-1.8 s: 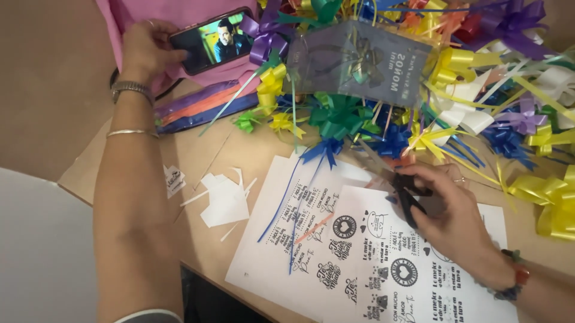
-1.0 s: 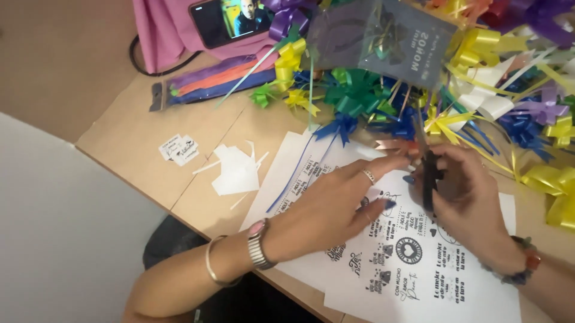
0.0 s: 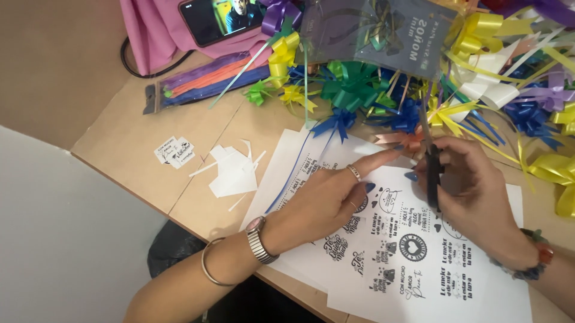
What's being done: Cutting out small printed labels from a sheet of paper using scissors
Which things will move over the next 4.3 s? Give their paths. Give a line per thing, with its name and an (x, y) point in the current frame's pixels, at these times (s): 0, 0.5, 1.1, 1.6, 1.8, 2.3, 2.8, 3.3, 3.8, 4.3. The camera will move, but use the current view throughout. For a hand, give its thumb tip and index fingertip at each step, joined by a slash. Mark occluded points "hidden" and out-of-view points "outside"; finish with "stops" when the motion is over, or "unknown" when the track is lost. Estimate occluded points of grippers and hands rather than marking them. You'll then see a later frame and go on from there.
black-handled scissors: (432, 157) (431, 156) (431, 157) (430, 156) (431, 156) (453, 153) (430, 238) (405, 283) (401, 276) (401, 277)
white sheet of printed labels: (435, 244) (435, 244) (435, 244) (434, 244) (434, 244) (435, 245) (441, 243) (437, 236) (451, 242) (454, 244)
left hand: (362, 185)/(394, 146) (371, 195)/(396, 146) (364, 196)/(396, 182) (358, 192)/(396, 181) (357, 192)/(396, 180) (355, 192)/(390, 182) (353, 194)/(390, 175) (351, 181)/(377, 163) (364, 202)/(387, 173) (369, 206)/(390, 173)
right hand: (417, 182)/(430, 142) (416, 181)/(429, 142) (417, 181)/(430, 144) (416, 183)/(430, 143) (417, 181)/(429, 144) (427, 174)/(453, 132) (448, 288)/(406, 228) outside/(387, 308) outside/(381, 293) outside/(384, 296)

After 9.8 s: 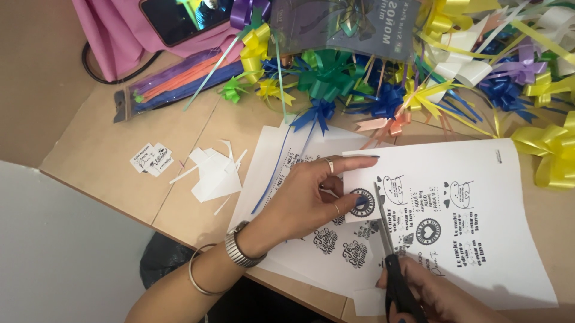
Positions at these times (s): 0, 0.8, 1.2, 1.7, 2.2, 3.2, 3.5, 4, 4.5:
black-handled scissors: (392, 260) (394, 255) (400, 247) (402, 242) (434, 206) (397, 255) (399, 257) stops
white sheet of printed labels: (443, 225) (449, 232) (457, 253) (460, 251) (463, 237) stops
paper piece with round heart label: hidden hidden hidden (378, 221) (366, 197) (373, 239) (376, 247) (380, 243) (380, 241)
left hand: (356, 197)/(376, 162) (362, 205)/(379, 159) (371, 219)/(387, 159) (373, 219)/(387, 157) (363, 196)/(373, 177) (361, 237)/(356, 238) (377, 249)/(362, 230) (382, 247)/(364, 228) (385, 243)/(363, 225)
right hand: (392, 303)/(379, 285) (393, 308)/(373, 276) (404, 297)/(377, 268) (395, 296)/(381, 266) (417, 245)/(407, 221) (384, 322)/(365, 276) (391, 305)/(373, 282) (393, 310)/(373, 266) (402, 312)/(374, 248)

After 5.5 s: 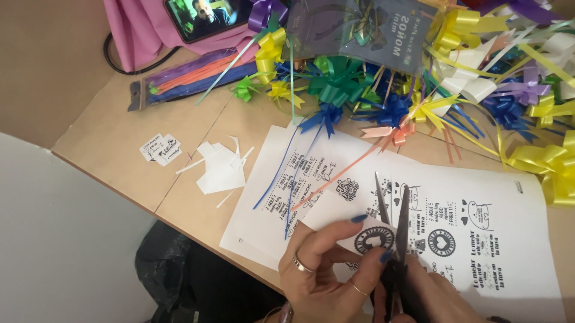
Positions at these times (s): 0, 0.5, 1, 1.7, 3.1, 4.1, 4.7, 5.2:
paper piece with round heart label: (374, 240) (371, 240) (368, 238) (363, 240) (364, 242) (364, 245) (359, 246) (357, 246)
left hand: (380, 247)/(356, 224) (380, 249)/(352, 224) (377, 249)/(350, 220) (369, 251)/(346, 219) (365, 257)/(350, 232) (364, 263)/(354, 236) (353, 260)/(350, 240) (350, 261)/(347, 241)
right hand: (389, 309)/(377, 264) (386, 307)/(376, 284) (397, 315)/(375, 280) (391, 310)/(377, 278) (382, 309)/(375, 276) (388, 313)/(379, 282) (392, 312)/(379, 288) (389, 312)/(378, 288)

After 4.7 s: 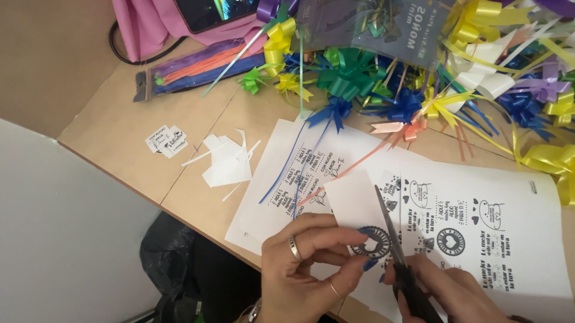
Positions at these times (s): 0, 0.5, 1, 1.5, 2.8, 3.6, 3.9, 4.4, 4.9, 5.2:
paper piece with round heart label: (370, 243) (368, 244) (367, 242) (371, 250) (364, 233) (364, 239) (368, 243) (371, 246) (367, 247) (363, 247)
right hand: (399, 309)/(385, 285) (396, 310)/(385, 285) (398, 309)/(383, 280) outside/(383, 284) (393, 303)/(383, 267) (393, 308)/(383, 273) (392, 313)/(381, 272) (390, 312)/(381, 277) (390, 315)/(382, 282) (389, 319)/(382, 282)

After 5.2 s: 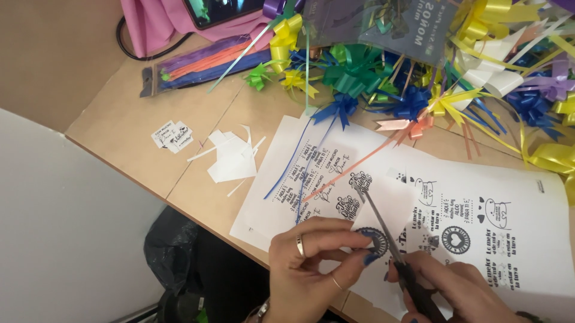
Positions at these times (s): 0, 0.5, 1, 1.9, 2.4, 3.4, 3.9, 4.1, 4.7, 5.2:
paper piece with round heart label: (369, 242) (364, 242) (369, 237) (378, 245) (369, 245) (359, 248) (365, 243) (370, 247) (374, 249) (368, 250)
left hand: (366, 254)/(365, 239) (359, 254)/(360, 238) (369, 249)/(363, 237) (375, 255)/(373, 243) (362, 254)/(368, 242) (349, 255)/(359, 245) (359, 247)/(357, 239) (365, 251)/(361, 243) (369, 254)/(365, 244) (364, 255)/(363, 243)
right hand: (394, 316)/(386, 279) (395, 315)/(387, 280) (400, 305)/(392, 267) (400, 309)/(389, 272) (395, 317)/(386, 277) (392, 318)/(386, 283) (394, 311)/(387, 276) (398, 310)/(386, 268) (400, 311)/(387, 275) (400, 314)/(389, 273)

